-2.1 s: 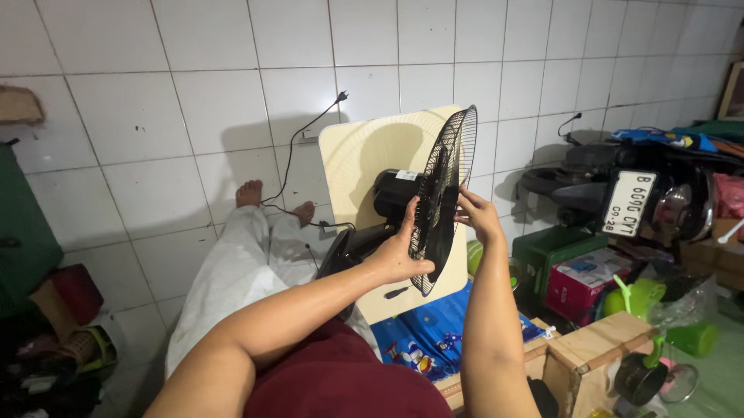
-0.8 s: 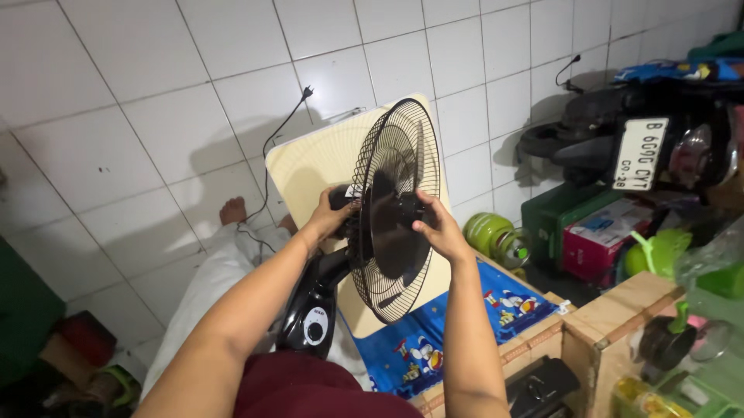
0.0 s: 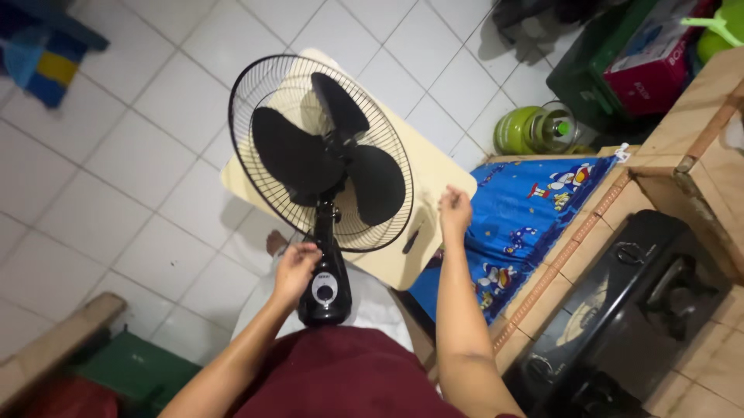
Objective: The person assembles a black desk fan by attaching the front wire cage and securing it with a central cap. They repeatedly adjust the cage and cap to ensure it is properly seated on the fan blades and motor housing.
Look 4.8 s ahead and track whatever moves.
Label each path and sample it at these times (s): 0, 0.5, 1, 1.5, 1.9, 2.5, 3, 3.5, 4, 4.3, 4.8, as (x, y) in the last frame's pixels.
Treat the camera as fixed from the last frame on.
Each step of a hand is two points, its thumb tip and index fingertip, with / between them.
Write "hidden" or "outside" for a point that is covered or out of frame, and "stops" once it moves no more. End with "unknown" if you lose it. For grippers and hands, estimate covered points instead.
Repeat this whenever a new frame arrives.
small grey blade cap: hidden (454, 199) (364, 160) (356, 155) (354, 153) stops
left hand: (317, 254)/(314, 248) (354, 255)/(349, 236) (327, 219)/(331, 197) (336, 213)/(333, 193) (334, 213)/(331, 192) stops
right hand: (443, 191)/(445, 182) (437, 196)/(447, 186) (358, 167)/(352, 147) (352, 162)/(350, 149) (347, 148)/(356, 143) (347, 157)/(350, 128) (349, 146)/(356, 136) (351, 146)/(357, 123) (349, 152)/(353, 138) (349, 143)/(364, 140) (349, 145)/(349, 119)

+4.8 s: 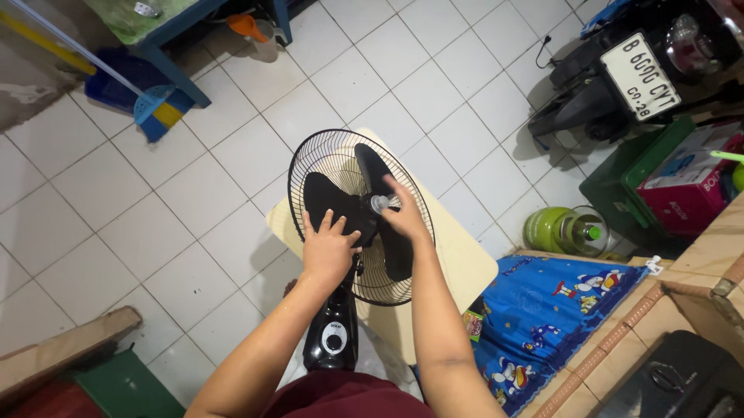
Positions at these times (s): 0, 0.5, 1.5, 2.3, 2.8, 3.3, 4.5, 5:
black desk fan: (353, 224) (355, 224) (357, 220) (355, 219) outside stops
small grey blade cap: (379, 203) (378, 201) (378, 200) (369, 200) (432, 186) stops
left hand: (356, 251)/(357, 233) (358, 250)/(357, 233) (357, 249)/(356, 232) (360, 260)/(356, 232) (479, 355)/(484, 329) outside outside outside
right hand: (380, 202)/(384, 181) (379, 197)/(393, 198) (379, 199)/(383, 186) (371, 198)/(381, 194) (499, 326)/(511, 299) outside outside outside

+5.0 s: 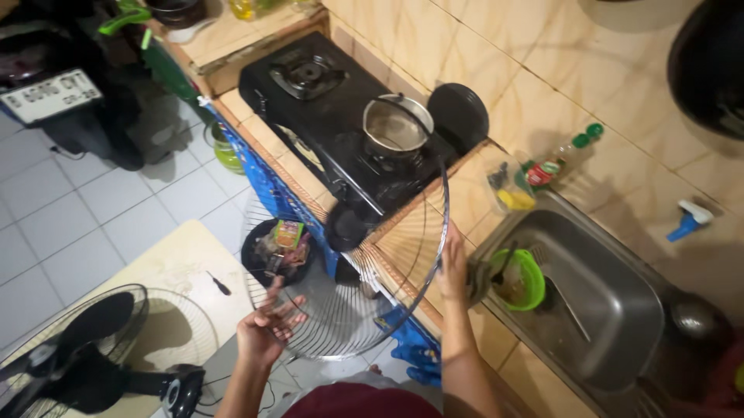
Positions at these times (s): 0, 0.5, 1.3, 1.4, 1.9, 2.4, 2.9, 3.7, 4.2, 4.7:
front wire fan cage: (346, 238) (330, 265) (282, 247) (280, 255) (232, 223) (174, 248) (158, 286) (101, 332) (80, 361) (98, 365)
left hand: (264, 317)/(279, 282) (263, 304)/(294, 296) (208, 301)/(225, 319) (199, 299)/(220, 317) (180, 294)/(211, 307) (149, 286)/(170, 312) (50, 371)/(29, 364) outside outside outside
right hand: (446, 241)/(449, 221) (400, 178)/(373, 193) (372, 243)/(379, 265) (375, 240)/(376, 265) (270, 270)/(280, 216) (209, 227)/(192, 161) (184, 182)/(201, 188) (218, 238)/(227, 250) (194, 282)/(212, 284) (198, 300)/(211, 304)

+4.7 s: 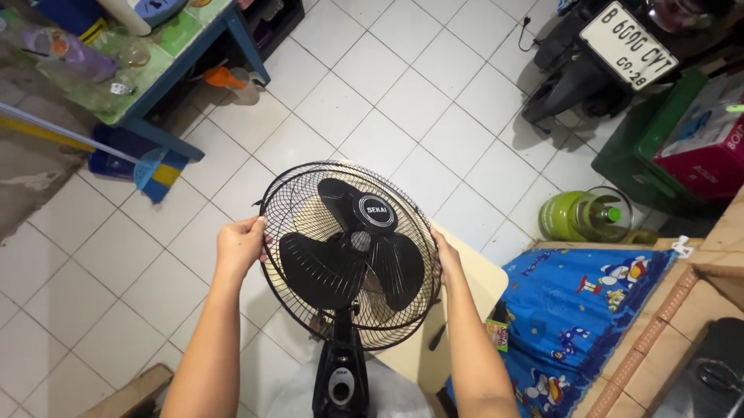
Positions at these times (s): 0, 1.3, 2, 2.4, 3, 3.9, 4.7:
front wire fan cage: (355, 246) (351, 250) (356, 247) (358, 249) (355, 255) (351, 262) (351, 264)
left hand: (263, 218)/(267, 219) (262, 222)/(267, 242) (269, 220)/(280, 223) (271, 224)/(279, 225) (269, 224)/(280, 225) (261, 228)/(269, 233) (260, 226)/(271, 231)
right hand: (435, 230)/(431, 247) (432, 248)/(425, 269) (434, 251)/(425, 269) (437, 254)/(434, 269) (435, 267)/(429, 275) (440, 262)/(426, 235) (438, 265)/(425, 240)

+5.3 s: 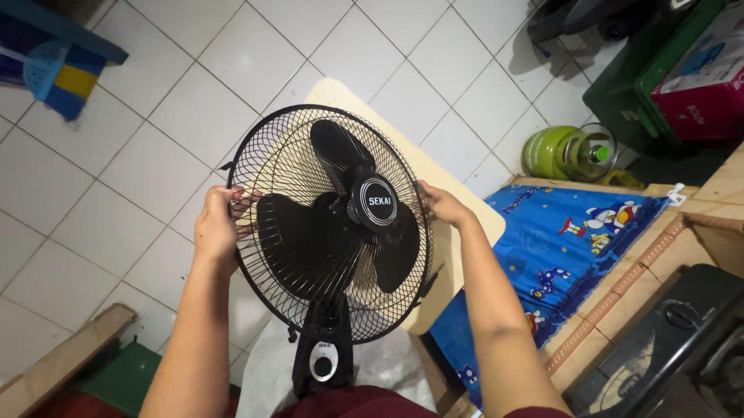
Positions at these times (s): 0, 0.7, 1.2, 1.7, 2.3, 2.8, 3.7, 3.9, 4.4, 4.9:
black desk fan: (335, 235) (336, 237) (335, 242) (338, 234) (328, 230) (306, 249) (296, 251) (284, 258) stops
front wire fan cage: (338, 221) (340, 226) (338, 229) (349, 220) (342, 212) (323, 229) (313, 236) (300, 243) stops
left hand: (225, 192)/(241, 194) (223, 196)/(239, 196) (225, 200)/(237, 201) (233, 199)/(249, 198) (242, 186)/(258, 181) (239, 178)/(252, 174) (234, 197)/(226, 202) (218, 204)/(214, 214) (235, 205)/(240, 199) (239, 204)/(240, 187)
right hand: (427, 206)/(418, 183) (425, 203)/(418, 185) (424, 207)/(414, 189) (428, 198)/(418, 186) (416, 153)/(419, 129) (218, 153)/(237, 146) (225, 142)/(239, 142) (219, 149)/(231, 145) (209, 179)/(213, 170) (208, 165)/(219, 155)

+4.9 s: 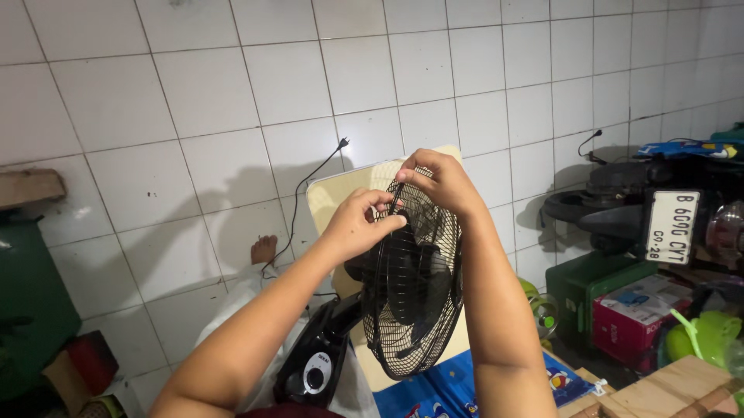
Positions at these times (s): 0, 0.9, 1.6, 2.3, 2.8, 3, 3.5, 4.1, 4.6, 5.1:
black desk fan: (393, 276) (388, 275) (396, 272) (395, 276) (401, 269) (386, 255) (407, 234) (408, 239) (408, 234) (418, 239)
front wire fan cage: (421, 275) (416, 271) (423, 269) (423, 273) (426, 264) (409, 249) (428, 230) (422, 224) (421, 221) (430, 227)
left hand: (397, 216)/(394, 203) (396, 212)/(391, 203) (390, 216)/(389, 200) (384, 218)/(383, 201) (383, 225)/(379, 210) (377, 238)/(372, 231) (393, 266)/(379, 242) (380, 256)/(368, 232) (398, 314)/(376, 314) (421, 325)/(393, 283)
right hand: (398, 175)/(404, 173) (410, 200)/(407, 171) (405, 187)/(402, 171) (400, 185)/(392, 180) (469, 294)/(475, 287) (453, 322)/(433, 312) (425, 324)/(409, 316) (407, 326)/(401, 321) (411, 325)/(405, 323) (408, 331)/(404, 326)

